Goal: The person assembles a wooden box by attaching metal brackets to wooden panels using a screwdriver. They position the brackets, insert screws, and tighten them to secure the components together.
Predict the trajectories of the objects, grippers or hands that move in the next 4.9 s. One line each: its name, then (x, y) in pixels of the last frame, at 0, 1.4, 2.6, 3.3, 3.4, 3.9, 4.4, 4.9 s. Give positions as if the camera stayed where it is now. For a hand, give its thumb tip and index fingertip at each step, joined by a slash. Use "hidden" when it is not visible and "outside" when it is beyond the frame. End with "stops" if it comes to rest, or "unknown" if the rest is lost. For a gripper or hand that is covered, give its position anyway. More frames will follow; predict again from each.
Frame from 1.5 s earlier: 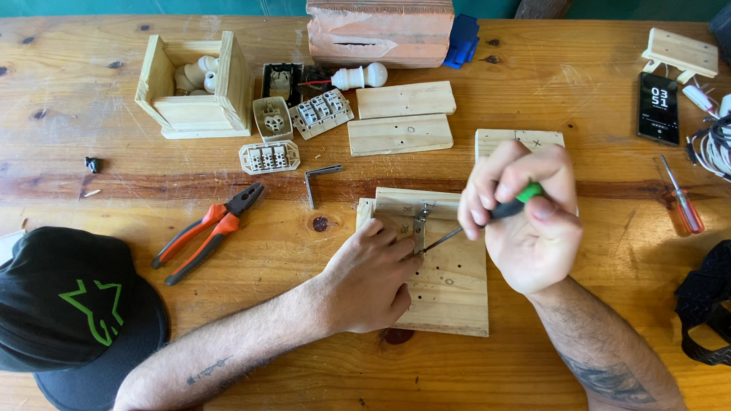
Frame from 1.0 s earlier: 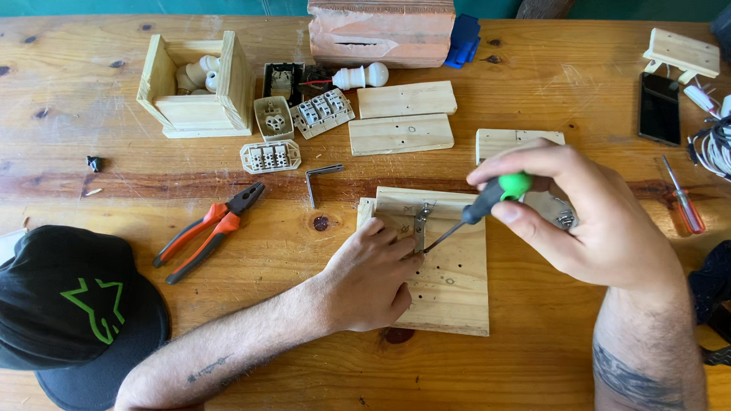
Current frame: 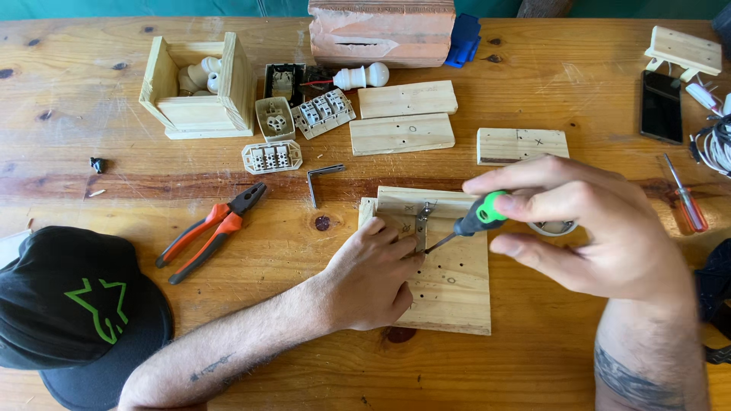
green and black screwdriver: (468, 225) (442, 224) (448, 227) (447, 214) (450, 219) (455, 213) (456, 217) (448, 217)
right hand: (494, 245)/(508, 212) (454, 236)/(456, 200) (462, 236)/(468, 204) (471, 204)/(472, 195) (462, 219)/(476, 199) (486, 201)/(487, 197) (462, 211)/(491, 194) (458, 211)/(474, 192)

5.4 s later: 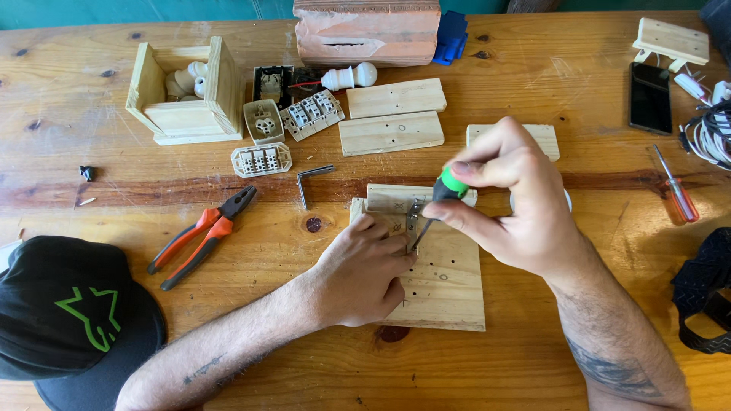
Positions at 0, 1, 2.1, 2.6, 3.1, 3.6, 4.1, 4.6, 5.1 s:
left hand: (401, 288)/(407, 261) (401, 286)/(403, 264) (402, 286)/(398, 265) (404, 288)/(398, 262) (402, 284)/(395, 263) (401, 288)/(397, 264) (403, 284)/(394, 269) (403, 285)/(399, 266) (403, 286)/(399, 265)
right hand: (433, 209)/(465, 177) (455, 193)/(465, 168) (449, 194)/(462, 164) (451, 220)/(431, 177) (441, 206)/(448, 167) (455, 199)/(447, 133) (438, 204)/(440, 163) (449, 217)/(435, 159) (445, 204)/(448, 168)

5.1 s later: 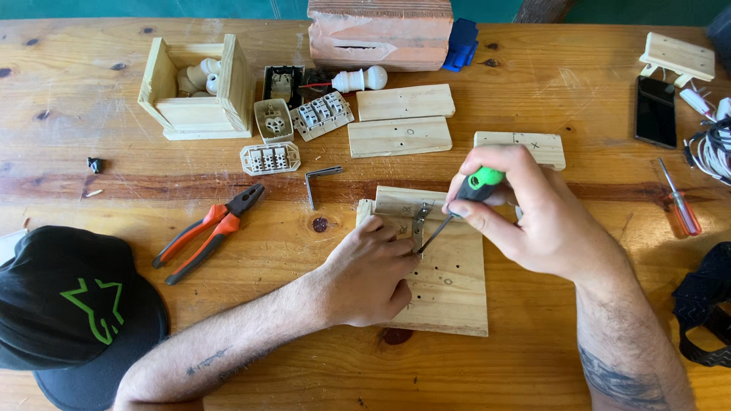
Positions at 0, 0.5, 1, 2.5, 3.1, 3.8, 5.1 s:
green and black screwdriver: (458, 205) (462, 206) (460, 214) (464, 204) (462, 205) (459, 215) (579, 209)
left hand: (409, 288)/(405, 268) (409, 286)/(405, 266) (408, 288)/(408, 266) (408, 289)/(406, 263) (409, 288)/(407, 264) (408, 288)/(403, 267) (354, 257)/(378, 271)
right hand: (457, 209)/(462, 173) (449, 206)/(476, 167) (467, 225)/(456, 175) (472, 206)/(473, 166) (460, 216)/(463, 176) (458, 232)/(455, 185) (522, 200)/(539, 189)

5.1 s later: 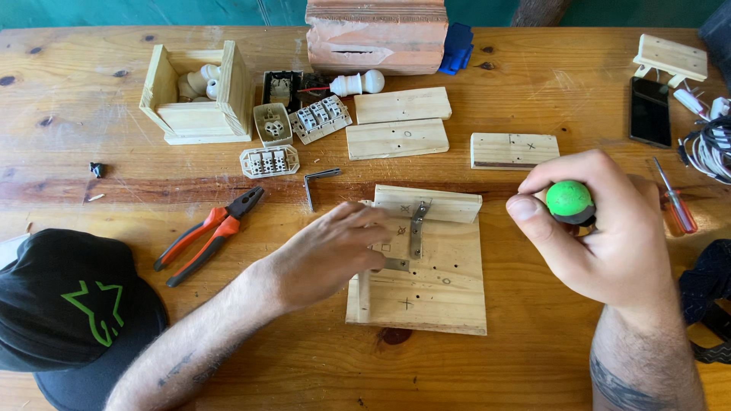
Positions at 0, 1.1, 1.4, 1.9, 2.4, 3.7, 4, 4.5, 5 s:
green and black screwdriver: (571, 205) (578, 199) (585, 186) (538, 177) (494, 148) (546, 293) (524, 285) (544, 282) (538, 287)
wooden base with bracketed side panels: (418, 261) (407, 274) (406, 272) (405, 274) (405, 267) (404, 167) stops
wooden plank marked with a circle: (397, 139) (397, 139) (397, 139) (397, 139) (390, 152) (430, 298) (411, 280) (416, 278) (423, 278)
metal L-bracket: (312, 178) (312, 178) (312, 178) (312, 178) (312, 178) (312, 178) (312, 178) (304, 181) (411, 278)
left hand: (353, 257)/(377, 271) (365, 203)/(368, 200) (374, 233)/(374, 211) (375, 248)/(375, 245) (407, 373)/(409, 320) (419, 217)/(417, 186) (306, 155)/(313, 154) (308, 175)/(310, 166) (411, 262)/(409, 257)
right hand: (516, 198)/(532, 187) (540, 197)/(542, 199) (552, 178)/(541, 182) (477, 152)/(471, 148) (395, 178)/(416, 140) (439, 323)/(438, 264) (418, 308)/(424, 246) (456, 276)/(454, 259) (434, 311)/(445, 252)

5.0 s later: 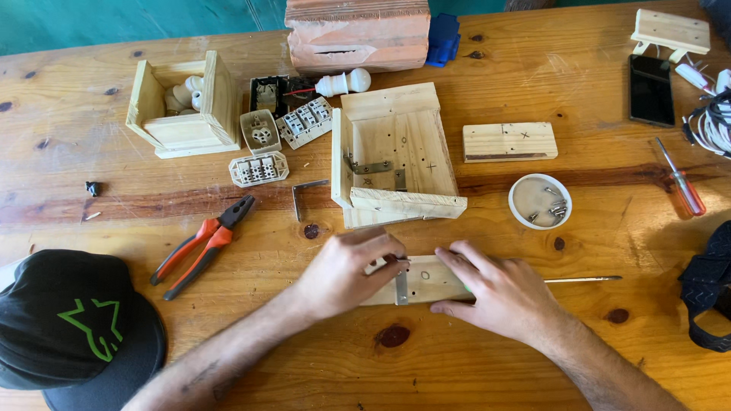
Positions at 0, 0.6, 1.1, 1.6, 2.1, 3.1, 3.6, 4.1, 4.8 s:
green and black screwdriver: (539, 282) (533, 286) (534, 285) (534, 287) (539, 285) (647, 230) (630, 232) (530, 264) (493, 269)
left hand: (404, 263)/(401, 259) (410, 304)/(403, 248) (412, 309)/(401, 256) (414, 306)/(403, 257) (413, 316)/(400, 252) (410, 315)/(403, 251) (412, 315)/(404, 252) (411, 308)/(400, 258) (408, 309)/(400, 257)
right hand: (434, 310)/(442, 250) (431, 312)/(436, 253) (434, 311)/(438, 253) (434, 312)/(437, 254) (430, 316)/(437, 251) (535, 211)/(534, 203) (529, 206)/(532, 195) (449, 267)/(446, 266) (415, 276)/(406, 273)

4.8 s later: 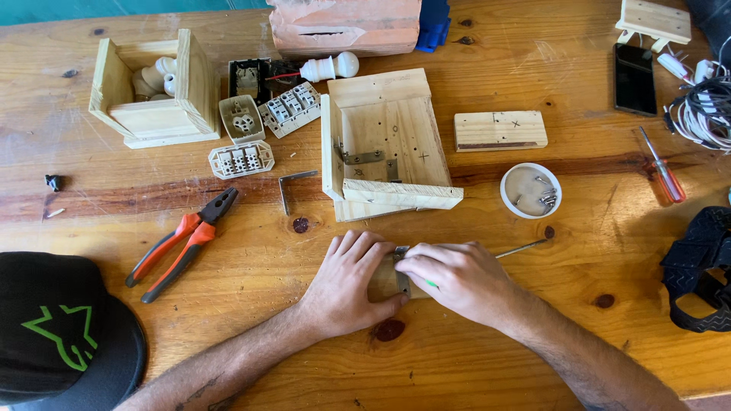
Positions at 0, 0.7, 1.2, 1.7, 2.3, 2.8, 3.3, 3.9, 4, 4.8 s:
green and black screwdriver: (489, 260) (480, 276) (473, 285) (461, 270) (420, 259) (421, 277) (408, 294) (407, 297) (416, 291) (416, 298)
wooden plank marked with a circle: (411, 280) (415, 276) (417, 274) (417, 274) (416, 277) (413, 278) (413, 275) (393, 281) (409, 276) (409, 277)
metal L-bracket: (402, 272) (402, 271) (403, 271) (403, 272) (402, 273) (401, 272) (400, 268) (400, 254) (400, 271) (399, 272)
right hand: (410, 269)/(401, 267) (421, 270)/(436, 278) (555, 273)/(524, 314) (536, 245)/(509, 285) (444, 275)/(430, 261) (431, 307)/(441, 287) (409, 339)/(421, 312) (398, 318)/(409, 299) (402, 307)/(425, 283) (414, 323)/(428, 309)

